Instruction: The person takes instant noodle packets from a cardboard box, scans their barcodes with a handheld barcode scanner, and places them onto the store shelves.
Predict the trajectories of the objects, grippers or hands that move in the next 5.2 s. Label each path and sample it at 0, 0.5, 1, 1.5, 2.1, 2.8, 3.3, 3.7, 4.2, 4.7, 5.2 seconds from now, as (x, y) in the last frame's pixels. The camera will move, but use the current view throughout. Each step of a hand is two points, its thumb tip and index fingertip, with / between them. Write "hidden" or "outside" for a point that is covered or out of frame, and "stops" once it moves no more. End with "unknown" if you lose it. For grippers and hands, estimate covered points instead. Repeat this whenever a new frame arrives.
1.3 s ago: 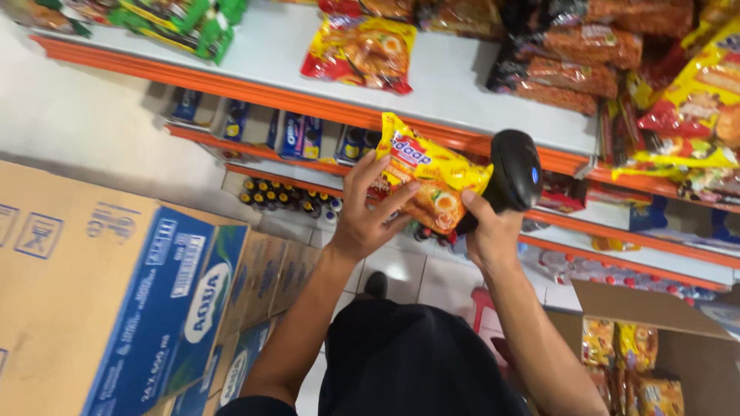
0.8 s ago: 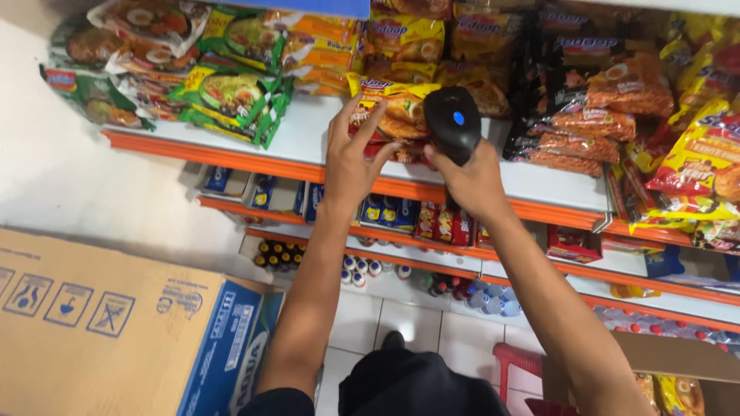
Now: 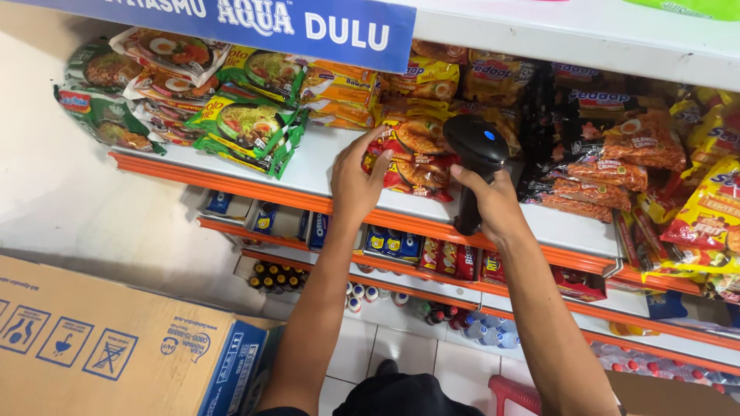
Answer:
black handheld barcode scanner: (474, 150) (472, 147) (536, 303) outside outside outside outside outside outside outside (645, 389)
yellow and red Sedaap noodle packet: (410, 136) (404, 123) (404, 123) hidden hidden hidden hidden hidden hidden hidden hidden
yellow and black noodle packet: outside outside outside outside outside outside outside (666, 414) (673, 401) (631, 360) (586, 333)
left hand: (392, 151)/(382, 127) (382, 143)/(355, 120) (505, 293)/(505, 286) outside outside outside outside (604, 383)/(600, 379) (614, 378)/(608, 372) (603, 377)/(595, 359) (572, 349)/(566, 334)
right hand: (455, 170)/(464, 155) (453, 161)/(456, 148) (511, 310)/(515, 289) outside outside outside outside outside outside (638, 405)/(656, 408) (593, 373)/(616, 372)

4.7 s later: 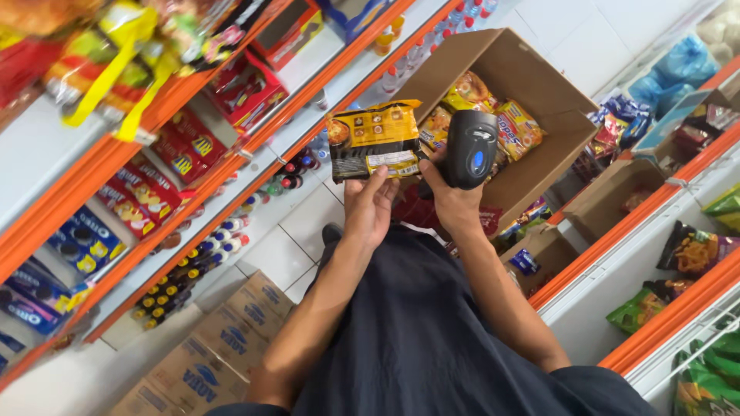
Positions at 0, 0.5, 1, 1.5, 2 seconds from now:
black handheld barcode scanner: (469, 149) (400, 161) (337, 178) (278, 242) (261, 252)
yellow and black noodle packet: (375, 143) (306, 170) (235, 202) (154, 226) (138, 231)
left hand: (382, 170)/(374, 154) (326, 185)/(323, 167) (268, 210)/(259, 193) (202, 225)/(191, 209) (189, 227)/(181, 212)
right hand: (422, 166)/(436, 154) (358, 187)/(374, 167) (303, 213)/(314, 189) (268, 272)/(272, 261) (252, 281)/(257, 266)

